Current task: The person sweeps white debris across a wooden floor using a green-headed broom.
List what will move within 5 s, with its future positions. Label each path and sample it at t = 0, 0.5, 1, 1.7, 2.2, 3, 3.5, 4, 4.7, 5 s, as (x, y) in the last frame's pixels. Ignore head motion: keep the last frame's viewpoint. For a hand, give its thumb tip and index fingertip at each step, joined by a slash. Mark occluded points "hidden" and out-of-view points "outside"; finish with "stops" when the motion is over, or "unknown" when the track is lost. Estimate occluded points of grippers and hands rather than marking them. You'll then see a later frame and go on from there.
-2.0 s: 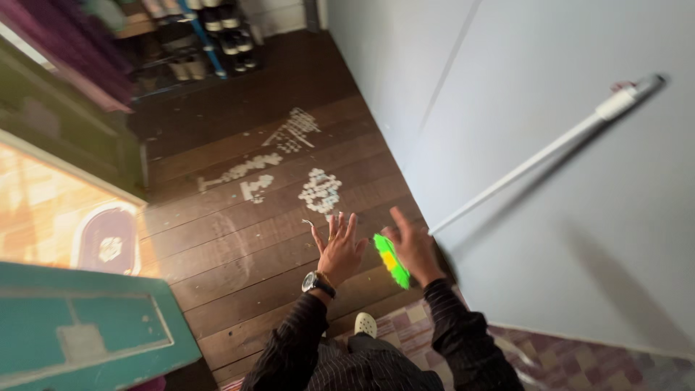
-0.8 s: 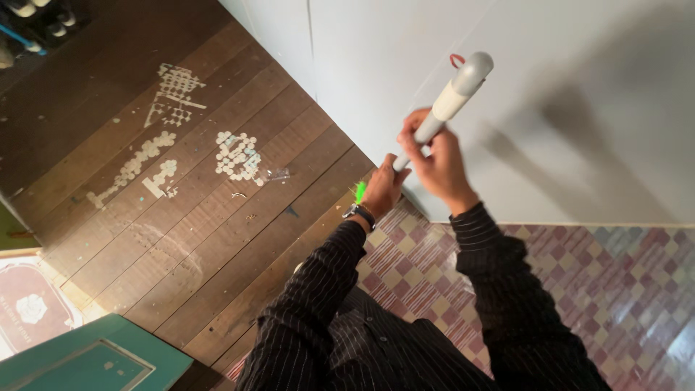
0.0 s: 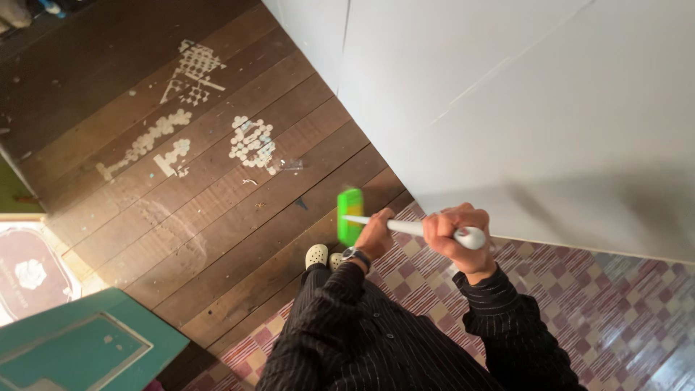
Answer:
green-headed broom with white handle: (393, 225) (348, 220) (390, 250) (385, 250) (367, 250) (380, 224) (339, 216) (362, 197) (305, 190) (299, 215)
left hand: (387, 227)/(392, 221) (360, 220)/(363, 217) (410, 249)/(412, 246) (415, 245)/(413, 241) (385, 240)/(386, 239) (403, 225)/(403, 215) (361, 218)/(359, 207) (386, 195)/(384, 188) (345, 195)/(338, 182) (358, 215)/(359, 194)
right hand: (432, 240)/(452, 248) (471, 237)/(491, 246) (403, 302)/(427, 307) (502, 302)/(510, 315) (429, 302)/(445, 310) (393, 286)/(420, 292) (424, 247)/(441, 262) (367, 253)/(390, 258) (409, 196)/(429, 209) (335, 240)/(355, 252)

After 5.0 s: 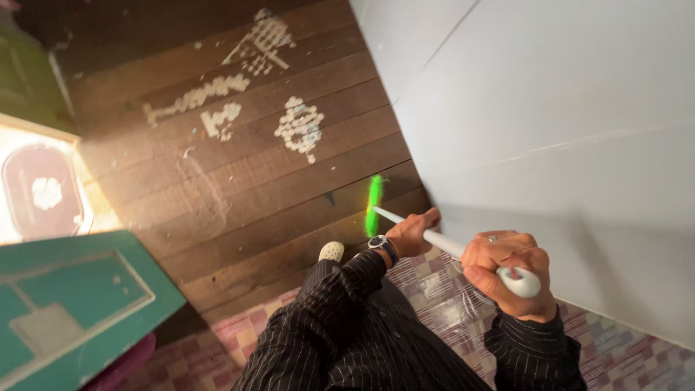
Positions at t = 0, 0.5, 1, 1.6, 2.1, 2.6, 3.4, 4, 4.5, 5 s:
green-headed broom with white handle: (421, 231) (346, 213) (468, 172) (407, 166) (503, 140) (432, 154) (489, 131) (413, 139) (469, 87) (385, 101)
clear crumpled plastic wrapper: (303, 99) (303, 99) (303, 99) (303, 99) (303, 99) (303, 99) (303, 99) (303, 99) (303, 99) (268, 83)
left hand: (433, 237)/(438, 218) (358, 215)/(354, 204) (475, 183)/(479, 170) (406, 175)/(405, 161) (494, 159)/(498, 142) (429, 163)/(426, 142) (485, 144)/(487, 130) (411, 147)/(408, 134) (466, 110)/(471, 92) (389, 124)/(387, 109)
right hand: (474, 269)/(496, 287) (433, 219)/(445, 232) (537, 203)/(544, 204) (505, 154)/(523, 165) (622, 138)/(639, 150) (532, 139)/(549, 148) (559, 140)/(575, 145) (525, 112)/(537, 121) (524, 84)/(545, 87) (481, 67)/(496, 77)

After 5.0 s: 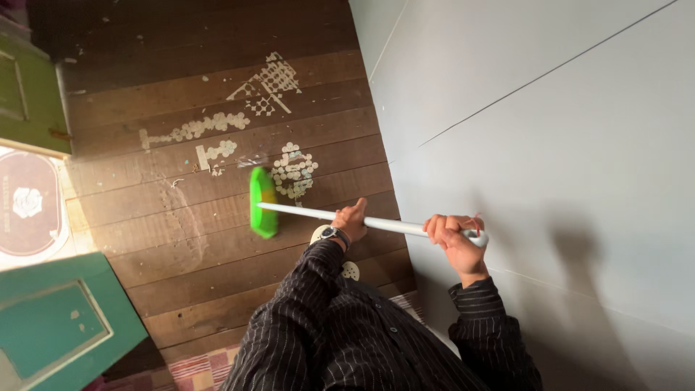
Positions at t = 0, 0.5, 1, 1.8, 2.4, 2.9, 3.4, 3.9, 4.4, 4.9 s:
green-headed broom with white handle: (356, 219) (423, 199) (366, 196) (403, 174) (358, 185) (396, 153) (355, 153) (435, 101) (369, 125) (446, 80)
clear crumpled plastic wrapper: (250, 163) (212, 151) stops
left hand: (364, 224)/(364, 210) (432, 211)/(438, 193) (378, 202)/(379, 191) (413, 193)/(419, 177) (370, 193)/(369, 175) (404, 171)/(411, 152) (362, 166)/(361, 154) (437, 126)/(446, 107) (378, 143)/(373, 129) (442, 111)/(450, 93)
right hand: (445, 233)/(459, 246) (474, 235)/(477, 239) (444, 210)/(460, 224) (432, 203)/(454, 212) (473, 184)/(478, 197) (431, 163)/(454, 173) (447, 131)/(460, 142) (493, 83)/(501, 92) (456, 89)/(471, 99) (548, 31)/(554, 44)

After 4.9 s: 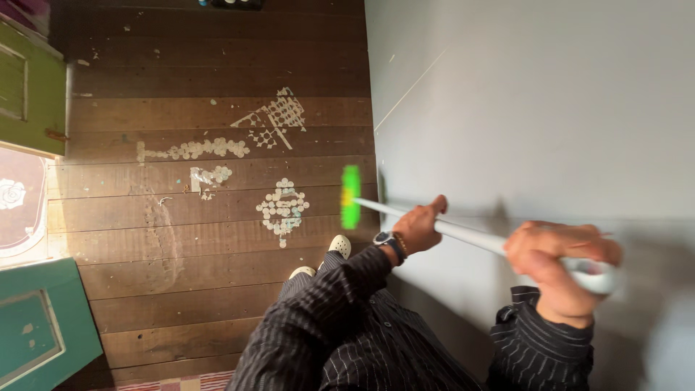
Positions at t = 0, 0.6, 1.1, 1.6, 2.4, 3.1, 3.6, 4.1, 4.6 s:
green-headed broom with white handle: (428, 223) (347, 222) (431, 202) (365, 184) (385, 125) (325, 132) (367, 112) (315, 124) (373, 64)
clear crumpled plastic wrapper: (206, 177) (206, 177) (206, 177) (206, 177) (206, 177) (152, 111) (171, 172) stops
left hand: (425, 229)/(436, 211) (355, 221)/(355, 210) (426, 208)/(437, 188) (367, 189)/(370, 175) (401, 148)/(407, 131) (341, 150)/(337, 131) (384, 140)/(388, 125) (330, 144)/(327, 132) (387, 102)/(396, 88)
right hand: (520, 252)/(525, 266) (431, 221)/(445, 233) (537, 213)/(540, 227) (439, 178)/(453, 191) (411, 124)/(416, 125) (427, 100)/(433, 114) (391, 96)/(407, 105) (398, 94)/(407, 109) (388, 44)/(394, 47)

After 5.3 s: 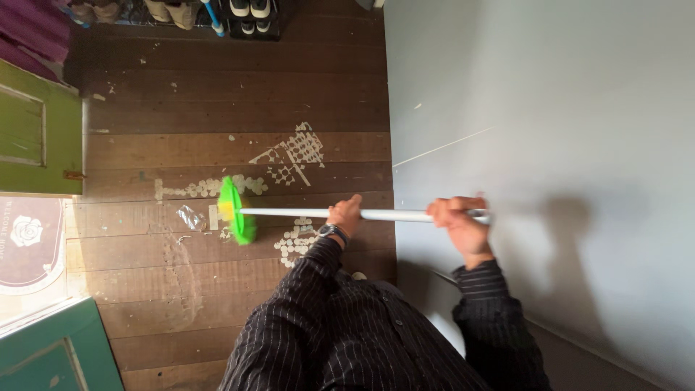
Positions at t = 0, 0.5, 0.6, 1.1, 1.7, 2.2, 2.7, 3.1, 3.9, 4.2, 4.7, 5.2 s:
green-headed broom with white handle: (352, 214) (432, 195) (417, 195) (368, 188) (427, 125) (374, 147) (457, 85) (384, 129) (417, 59) (357, 94) (439, 13) (364, 67)
left hand: (358, 208)/(360, 206) (441, 205)/(446, 190) (420, 203)/(427, 190) (372, 195)/(370, 183) (429, 139)/(433, 128) (375, 158)/(372, 147) (459, 108)/(466, 88) (387, 142)/(382, 128) (419, 88)/(421, 70) (363, 118)/(360, 104) (447, 55)/(450, 41) (373, 94)/(372, 81)
right hand: (451, 214)/(460, 226) (470, 240)/(485, 245) (463, 221)/(479, 234) (469, 170)/(473, 181) (493, 119)/(508, 130) (473, 110)/(483, 119) (512, 68)/(528, 74) (470, 88)/(482, 99) (476, 27)/(493, 36) (438, 46)/(452, 54) outside (450, 9)/(464, 19)

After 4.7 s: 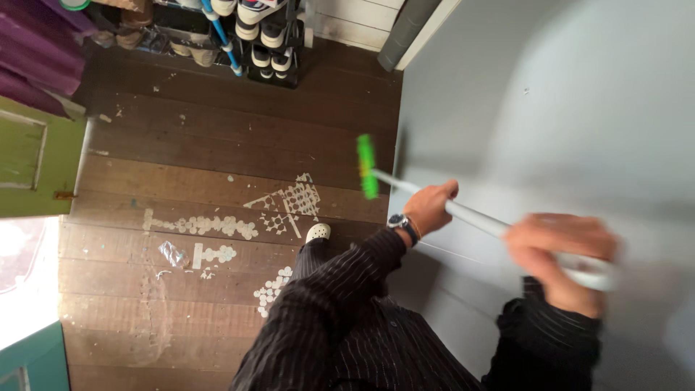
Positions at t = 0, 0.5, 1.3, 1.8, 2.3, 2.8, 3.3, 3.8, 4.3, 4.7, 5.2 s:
green-headed broom with white handle: (439, 202) (360, 211) (411, 170) (354, 181) (448, 73) (448, 46) (462, 19) outside outside outside outside
left hand: (446, 208)/(451, 197) (369, 215)/(369, 202) (413, 178)/(424, 168) (362, 188)/(362, 177) (446, 89)/(449, 78) (449, 76)/(446, 70) (461, 43)/(457, 51) (402, 21)/(398, 19) outside (415, 27)/(410, 30) (459, 5)/(448, 13)
right hand: (522, 250)/(523, 254) (448, 214)/(461, 227) (432, 197)/(451, 207) (439, 177)/(448, 192) (549, 86)/(565, 92) (511, 21)/(524, 19) outside outside outside outside outside

